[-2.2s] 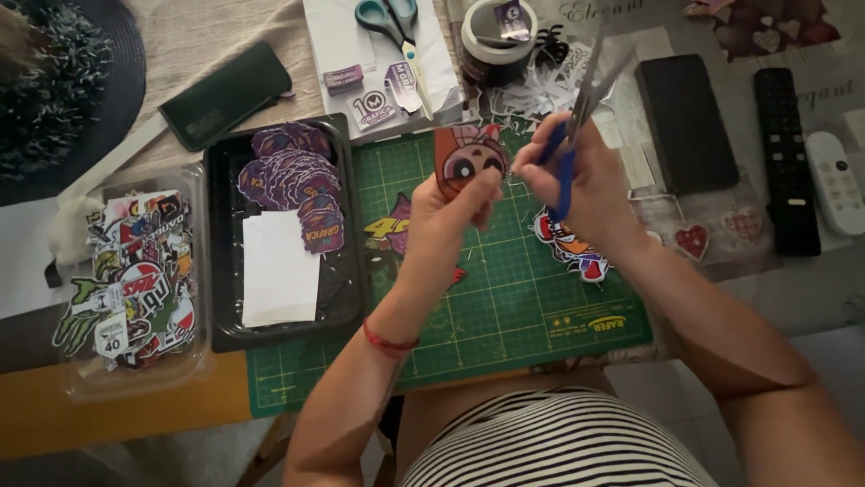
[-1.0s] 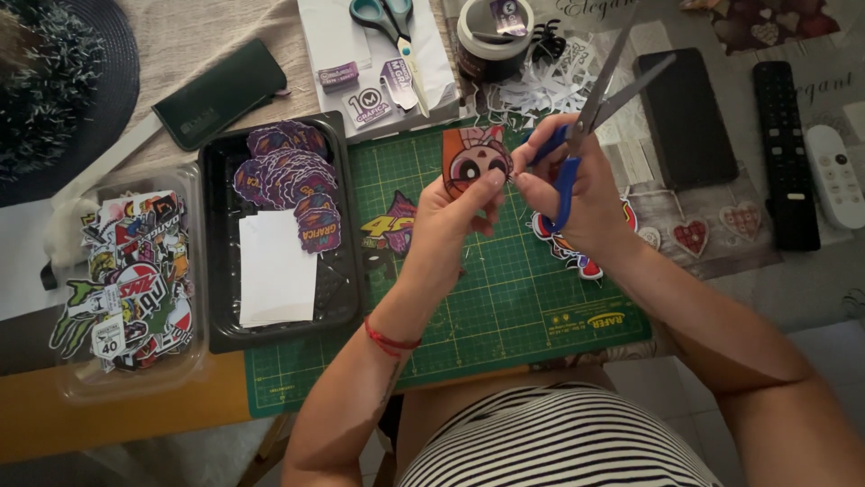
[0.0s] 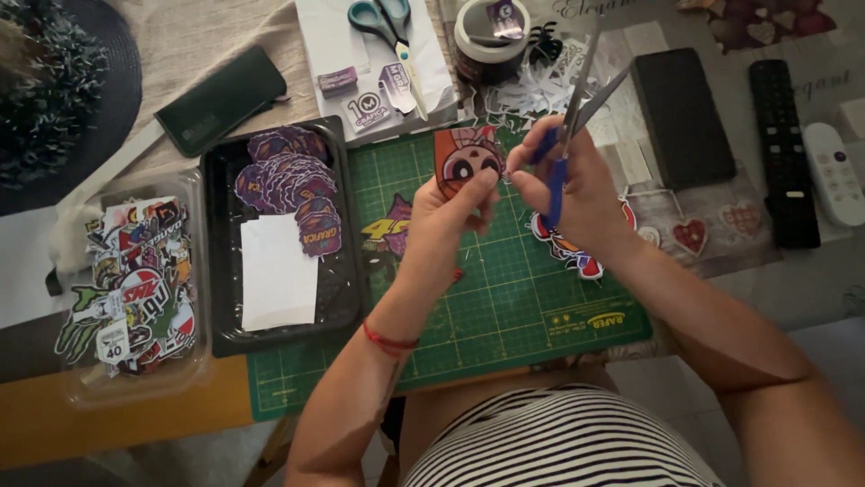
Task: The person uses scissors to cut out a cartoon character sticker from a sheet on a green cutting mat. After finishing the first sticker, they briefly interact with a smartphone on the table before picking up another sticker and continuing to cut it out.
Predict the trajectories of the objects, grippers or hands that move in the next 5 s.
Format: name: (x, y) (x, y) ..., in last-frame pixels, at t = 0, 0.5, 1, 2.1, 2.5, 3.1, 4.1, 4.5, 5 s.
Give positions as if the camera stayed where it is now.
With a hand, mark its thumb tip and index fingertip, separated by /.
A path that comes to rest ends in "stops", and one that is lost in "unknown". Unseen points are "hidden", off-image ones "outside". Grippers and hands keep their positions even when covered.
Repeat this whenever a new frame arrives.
blue-handled scissors: (565, 134) (566, 133) (566, 133) (566, 133) (566, 133) (571, 128) (579, 110) (594, 113) (586, 147)
orange and pink Powerpuff Girl sticker: (468, 160) (469, 160) (471, 160) (473, 161) (474, 160) (469, 159) (485, 165) (497, 157) (496, 193)
left hand: (495, 172)/(490, 189) (492, 172)/(487, 192) (493, 174)/(490, 191) (493, 173)/(492, 194) (495, 175)/(491, 195) (488, 167)/(497, 191) (501, 178)/(506, 194) (490, 175)/(493, 183) (485, 171)/(496, 166)
right hand: (507, 173)/(524, 142) (497, 180)/(521, 139) (497, 179)/(522, 137) (500, 178)/(522, 138) (500, 178)/(523, 139) (504, 170)/(527, 131) (515, 156)/(537, 119) (523, 147)/(548, 113) (520, 170)/(544, 143)

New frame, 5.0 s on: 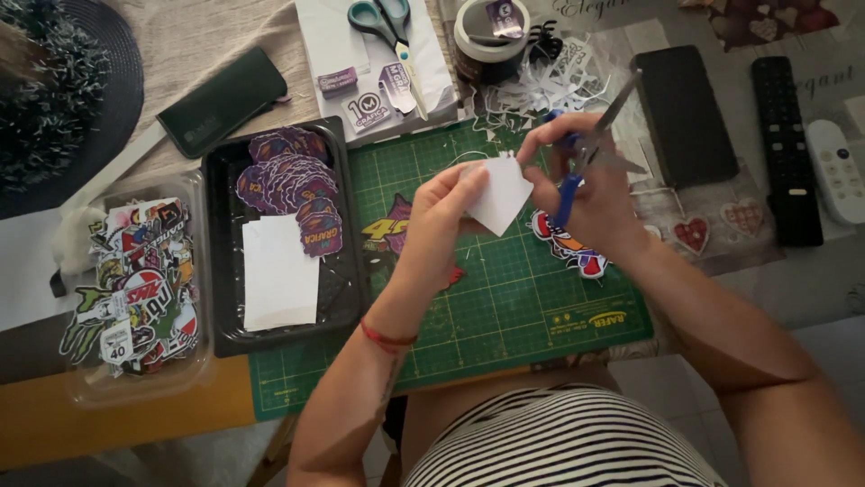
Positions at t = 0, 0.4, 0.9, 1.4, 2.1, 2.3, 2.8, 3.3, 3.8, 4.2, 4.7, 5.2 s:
blue-handled scissors: (587, 146) (575, 149) (550, 156) (544, 160) (611, 96) (609, 85) (584, 96) (592, 91) (585, 105) (591, 108) (621, 115) (567, 110)
orange and pink Powerpuff Girl sticker: (496, 192) (496, 188) (500, 190) (499, 185) (500, 191) (504, 191) (495, 155) (509, 158) (503, 157) (426, 184) (417, 234) (440, 236)
left hand: (485, 171)/(496, 166) (485, 176)/(495, 154) (500, 185)/(507, 155) (508, 191)/(514, 162) (487, 182)/(496, 166) (490, 182)/(500, 166) (475, 178)/(516, 158) (458, 174)/(471, 120) (480, 171)/(485, 165) (405, 170)/(414, 158) (419, 187)/(399, 194) (447, 186)/(433, 194)
right hand: (521, 169)/(544, 142) (520, 156)/(542, 136) (512, 162)/(532, 148) (517, 161)/(531, 146) (581, 93)/(606, 73) (588, 104)/(609, 52) (547, 128)/(538, 122) (536, 153)/(548, 120) (531, 154)/(545, 124) (534, 153)/(545, 117) (560, 115)/(572, 114) (535, 121)/(528, 90)

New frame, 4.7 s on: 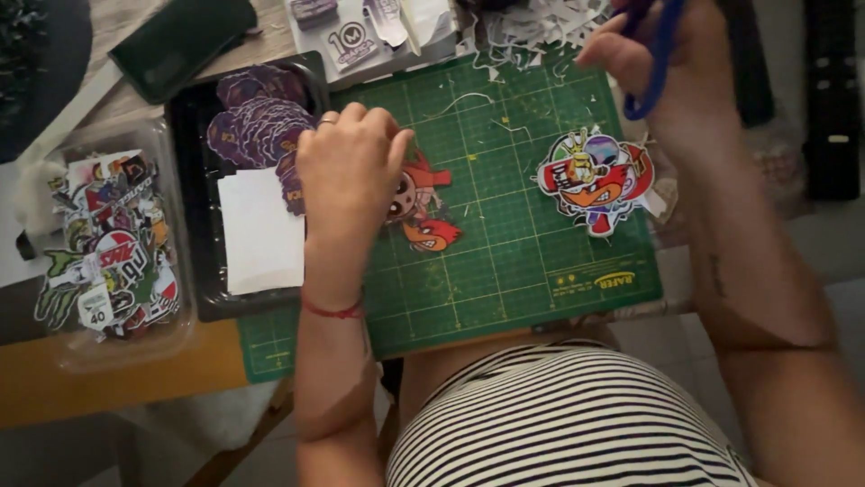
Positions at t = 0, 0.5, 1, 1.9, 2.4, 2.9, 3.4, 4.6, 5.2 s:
blue-handled scissors: (655, 41) (590, 34) (478, 151) (530, 141) (499, 150) (489, 163) (487, 165) (534, 89) (621, 83)
orange and pink Powerpuff Girl sticker: (409, 189) (435, 184) stops
left hand: (411, 134)/(388, 143) (444, 133)/(427, 143) (509, 134)/(498, 88) (549, 127)/(562, 97) (515, 131)/(530, 102) (507, 140)/(524, 110) (504, 138)/(520, 116) (564, 73)/(580, 51) (639, 120)/(632, 57)
right hand: (580, 42)/(595, 41) (552, 48)/(542, 11) (504, 165)/(502, 113) (722, 86)/(853, 22) (752, 106)/(757, 41) (767, 26)/outside (706, 39)/outside (598, 123)/(597, 60) (640, 87)/(630, 31)

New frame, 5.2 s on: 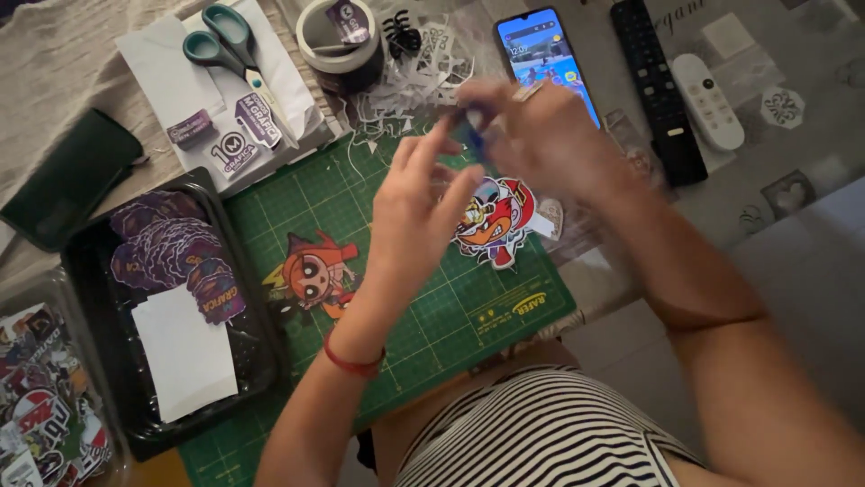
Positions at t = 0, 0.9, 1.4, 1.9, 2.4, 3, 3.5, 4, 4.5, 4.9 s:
blue-handled scissors: (470, 133) (572, 43) (590, 37) (598, 32) (577, 32) (589, 29) (588, 31) (549, 45) (558, 44) (545, 46)
bottle-shaped sticker: (480, 207) (461, 211) (454, 206) (444, 200) (406, 202) (400, 199) (392, 211) (387, 204) stops
left hand: (476, 171)/(456, 120) (465, 230)/(441, 209) (454, 214)/(443, 189) (434, 213)/(431, 213) (409, 208)/(413, 205) (401, 207)/(397, 183) (391, 208)/(394, 205) (388, 207)/(390, 193) (390, 206)/(393, 191) (388, 204)/(388, 183)
right hand: (487, 133)/(462, 90) (548, 35)/(559, 23) (571, 16)/(570, 17) (584, 12)/(567, 6) (554, 31)/outside (568, 22)/outside (567, 27)/outside (523, 69)/(521, 31) (536, 62)/(531, 18) (537, 91)/(511, 35)

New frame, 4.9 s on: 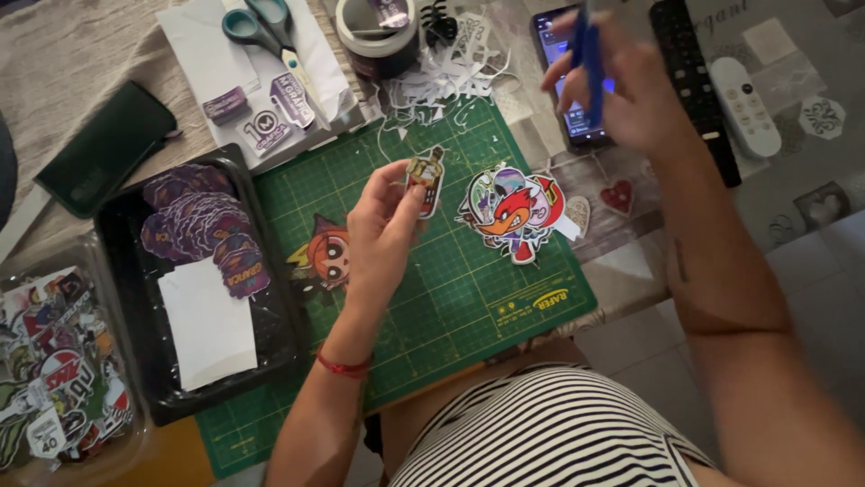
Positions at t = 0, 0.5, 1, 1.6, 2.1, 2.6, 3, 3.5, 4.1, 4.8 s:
blue-handled scissors: (587, 41) (517, 119) (651, 21) (624, 32) (568, 39) (602, 29) (443, 197) (419, 196) (419, 202) (416, 205)
bottle-shaped sticker: (426, 180) (414, 175) (420, 176) (426, 177) (429, 178) (416, 175) (362, 155) (350, 154) stops
black smartphone: (577, 80) (577, 80) (577, 80) (577, 80) (578, 75) (610, 62) (598, 77) stops
left hand: (419, 190)/(419, 170) (407, 183)/(411, 172) (414, 187)/(417, 174) (417, 187)/(420, 174) (419, 187)/(423, 177) (410, 184)/(414, 174) (358, 169)/(377, 185) (368, 172)/(386, 193) (380, 179)/(393, 204) (376, 180)/(392, 206)
right hand: (574, 86)/(553, 27) (500, 155)/(495, 133) (615, 33)/(649, 5) (582, 53)/(640, 0) (538, 76)/(612, 17) (564, 44)/outside (437, 243)/(451, 241) (416, 244)/(436, 234) (417, 255)/(433, 235) (411, 256)/(427, 249)

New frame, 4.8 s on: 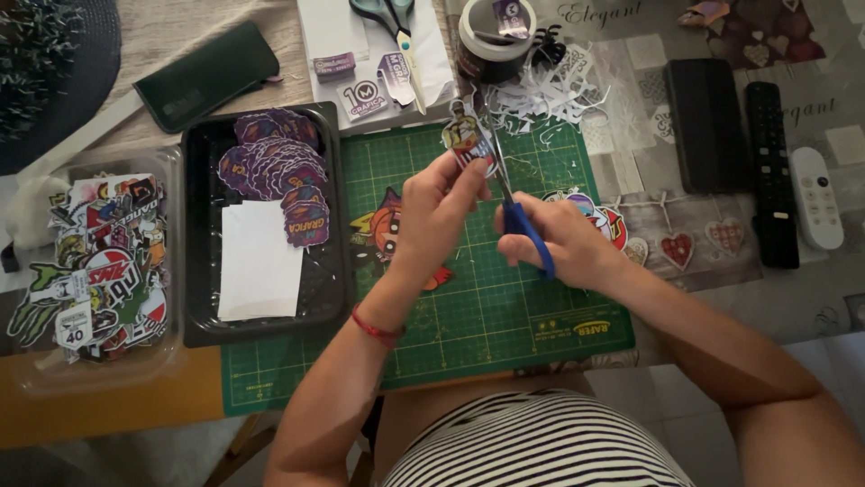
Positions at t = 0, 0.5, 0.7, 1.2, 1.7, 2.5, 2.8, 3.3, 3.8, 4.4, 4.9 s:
blue-handled scissors: (508, 198) (506, 198) (507, 198) (510, 196) (513, 193) (522, 191) (520, 203) (519, 203) (526, 206) (527, 212) (527, 205)
bottle-shaped sticker: (468, 139) (465, 138) (466, 139) (475, 147) (487, 153) (497, 163) (494, 178) (495, 180) (505, 185) stops
left hand: (483, 163)/(487, 192) (481, 164)/(483, 189) (482, 164)/(485, 189) (494, 171)/(492, 195) (500, 180)/(499, 203) (480, 156)/(492, 174) (483, 164)/(489, 177) (483, 165)/(489, 179) (492, 171)/(500, 184) (505, 171)/(514, 185) (492, 169)/(499, 182)
right hand: (493, 243)/(501, 243) (494, 241)/(502, 247) (494, 238)/(503, 244) (496, 238)/(504, 240) (501, 234)/(508, 237) (513, 235)/(526, 241) (507, 247)/(519, 242) (507, 251)/(521, 242) (515, 243)/(508, 234) (516, 244)/(500, 234) (513, 247)/(511, 242)

